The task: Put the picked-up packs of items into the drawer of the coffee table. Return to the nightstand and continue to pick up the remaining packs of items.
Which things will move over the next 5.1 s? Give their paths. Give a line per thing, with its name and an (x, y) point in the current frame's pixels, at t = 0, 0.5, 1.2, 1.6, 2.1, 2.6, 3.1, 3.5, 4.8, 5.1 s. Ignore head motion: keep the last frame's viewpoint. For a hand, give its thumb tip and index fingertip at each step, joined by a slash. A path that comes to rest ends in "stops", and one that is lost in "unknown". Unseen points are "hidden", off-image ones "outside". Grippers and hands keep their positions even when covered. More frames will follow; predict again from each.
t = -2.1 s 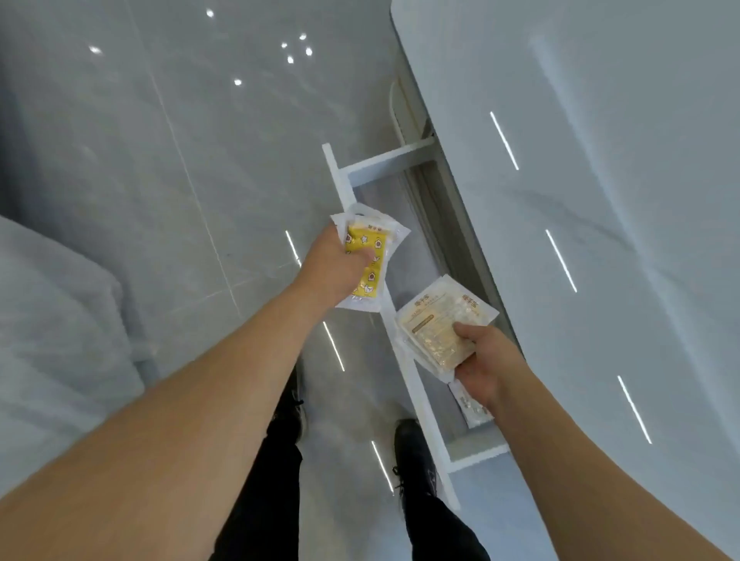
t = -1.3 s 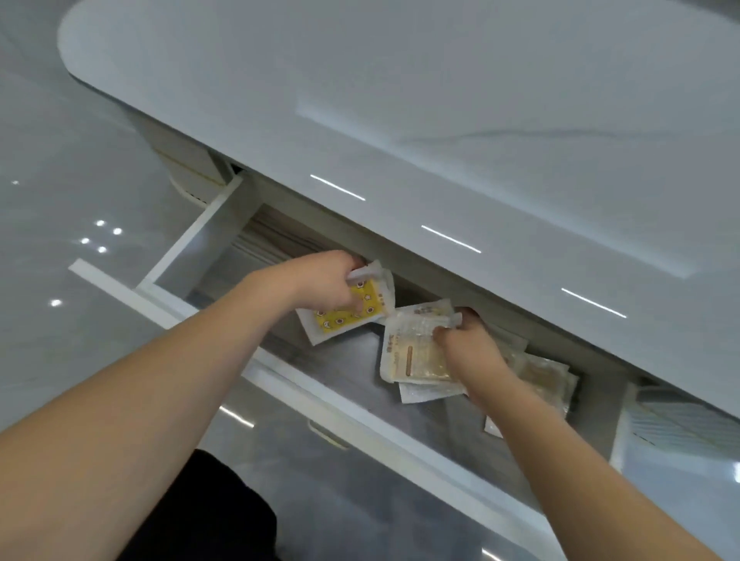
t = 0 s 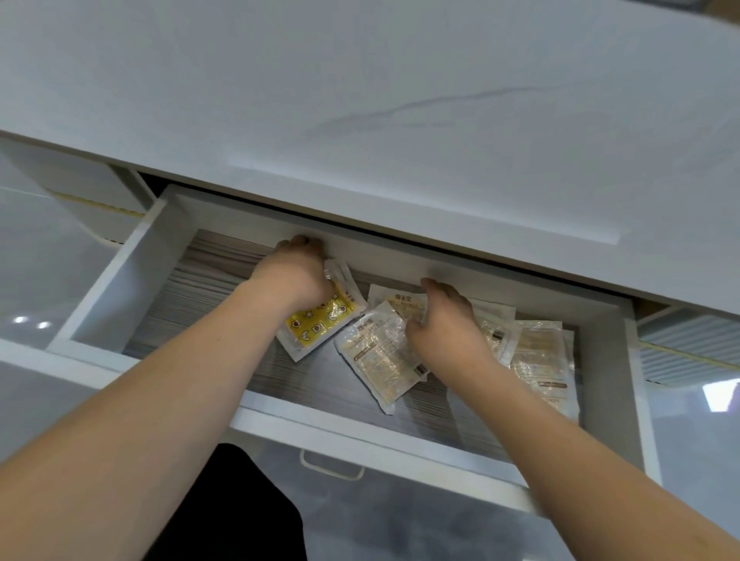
yellow-faced packs, first bunch: (321, 312) (321, 315) (362, 263) (420, 190) (420, 190) hidden hidden hidden hidden hidden
left hand: (331, 275)/(318, 253) (336, 266)/(315, 260) outside/(648, 108) unknown
right hand: (416, 317)/(423, 277) (420, 312)/(433, 275) outside unknown

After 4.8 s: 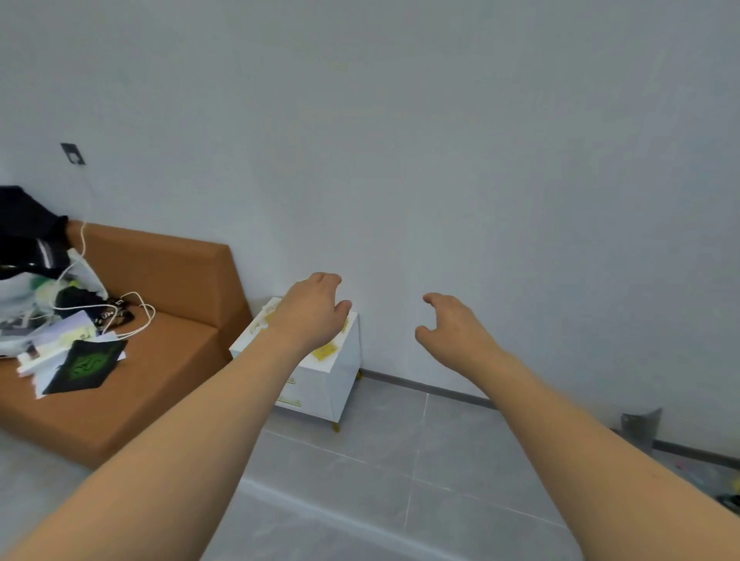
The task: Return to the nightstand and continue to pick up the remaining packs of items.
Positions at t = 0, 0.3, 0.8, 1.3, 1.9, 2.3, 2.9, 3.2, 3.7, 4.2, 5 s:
yellow-faced packs, second bunch: hidden hidden (272, 317) (272, 317) (272, 317) (272, 317) (270, 323) (271, 327) (272, 307) (275, 216) (325, 225)
yellow-faced packs, third bunch: hidden hidden (317, 332) (317, 332) (317, 332) (311, 331) (310, 330) (311, 325) (310, 309) (311, 231) (361, 260)
left hand: (345, 297)/(336, 276) (315, 242)/(311, 229) (282, 211)/(280, 203) (278, 244)/(279, 239) (275, 328)/(274, 317) (271, 332)/(272, 330) (267, 316)/(274, 314) (265, 326)/(277, 314) (267, 306)/(273, 299) (272, 216)/(275, 212) (323, 222)/(326, 217)
right hand: (422, 325)/(427, 293) (375, 267)/(384, 247) (328, 228)/(337, 217) (316, 258)/(325, 252) (306, 326)/(318, 316) (303, 325)/(317, 318) (303, 321)/(313, 318) (303, 314)/(311, 312) (304, 296)/(306, 296) (305, 211)/(309, 219) (355, 245)/(359, 249)

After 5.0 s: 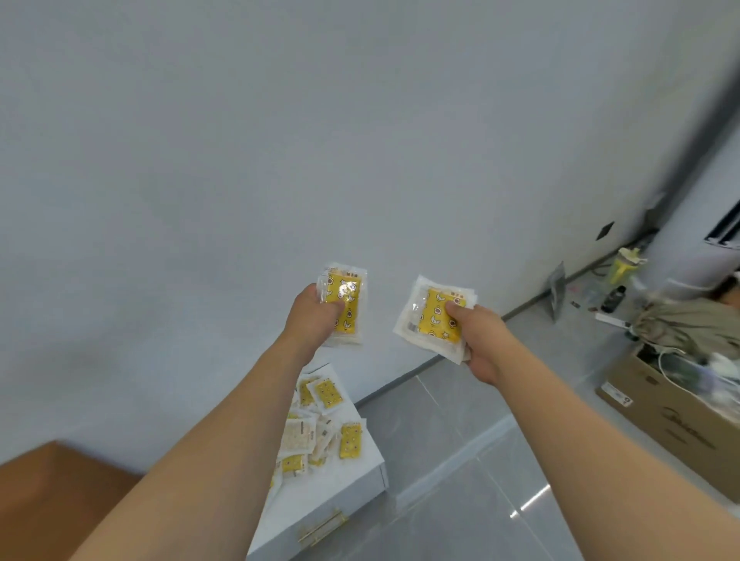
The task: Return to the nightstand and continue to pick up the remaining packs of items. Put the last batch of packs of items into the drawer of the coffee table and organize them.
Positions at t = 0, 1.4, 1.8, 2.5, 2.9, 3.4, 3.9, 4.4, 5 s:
yellow-faced packs, second bunch: (343, 303) outside outside outside hidden hidden hidden hidden hidden
yellow-faced packs, third bunch: (437, 317) outside outside outside hidden hidden hidden hidden hidden
left hand: (340, 301)/(340, 290) outside outside outside unknown
right hand: (443, 305)/(441, 306) outside outside outside unknown

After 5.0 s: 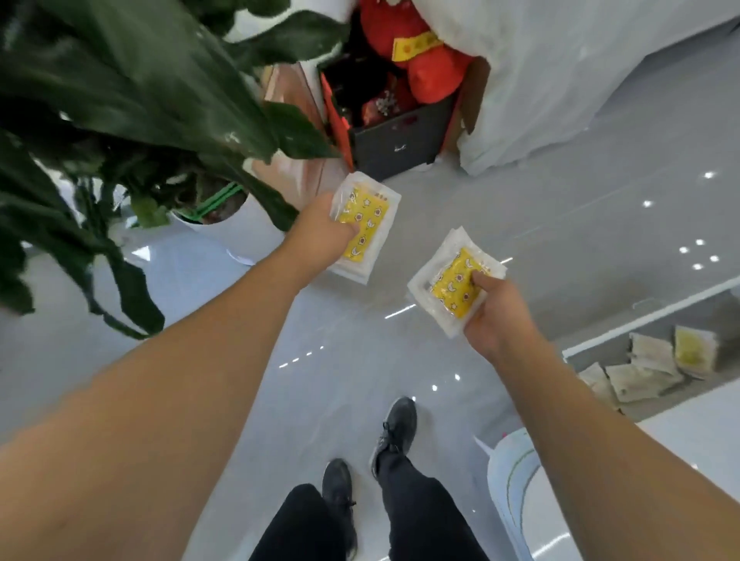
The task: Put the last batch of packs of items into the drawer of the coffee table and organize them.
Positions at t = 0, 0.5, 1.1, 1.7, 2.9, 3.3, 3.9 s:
yellow-faced packs, second bunch: (363, 226) (545, 137) outside outside (729, 322) (725, 322) (713, 316)
yellow-faced packs, third bunch: (457, 282) (589, 225) outside outside (688, 342) (681, 340) (679, 335)
left hand: (360, 220)/(353, 198) (542, 132)/(548, 120) outside outside outside outside outside
right hand: (467, 277)/(457, 268) (601, 221)/(596, 212) outside outside (697, 347)/(693, 354) (687, 345)/(687, 349) (690, 350)/(697, 364)

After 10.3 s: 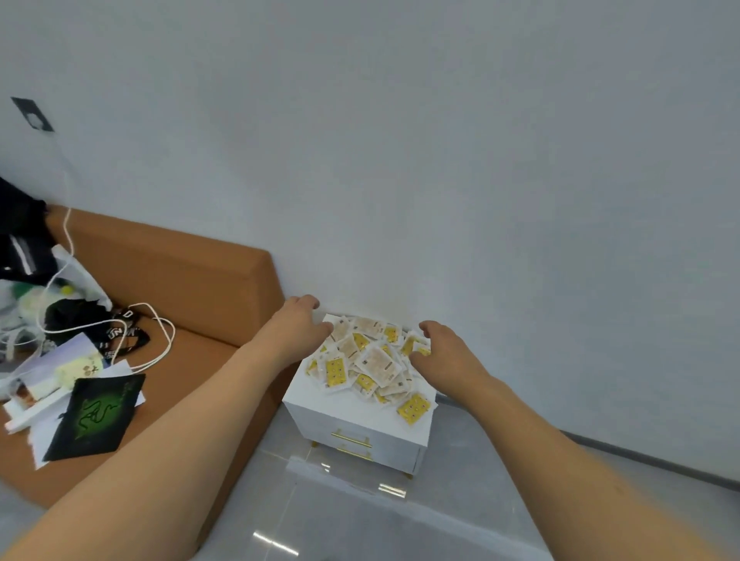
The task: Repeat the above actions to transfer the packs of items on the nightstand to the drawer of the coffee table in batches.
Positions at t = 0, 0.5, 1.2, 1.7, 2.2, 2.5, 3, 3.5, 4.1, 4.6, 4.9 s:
yellow-faced packs, fourth bunch: (335, 371) (335, 371) (335, 371) (336, 378) (335, 372) (335, 373) (334, 377) (334, 376) (334, 375) (342, 304) (342, 284)
beige-backed packs, second bunch: (376, 364) (376, 364) (376, 364) (374, 370) (383, 368) (386, 363) (382, 364) (382, 363) (384, 360) (396, 314) (397, 304)
left hand: (328, 323)/(315, 301) (330, 304)/(327, 289) (343, 381)/(334, 356) (336, 379)/(335, 369) (336, 371)/(328, 360) (338, 373)/(331, 355) (337, 376)/(333, 358) (338, 376)/(333, 358) (338, 376)/(336, 364) (348, 298)/(342, 294) (347, 278)/(346, 274)
right hand: (414, 351)/(420, 321) (393, 318)/(403, 302) (367, 363)/(383, 351) (371, 363)/(378, 358) (383, 361)/(384, 359) (387, 357)/(391, 359) (379, 358)/(389, 354) (381, 357)/(388, 350) (380, 351)/(390, 341) (392, 298)/(396, 292) (397, 287)/(404, 284)

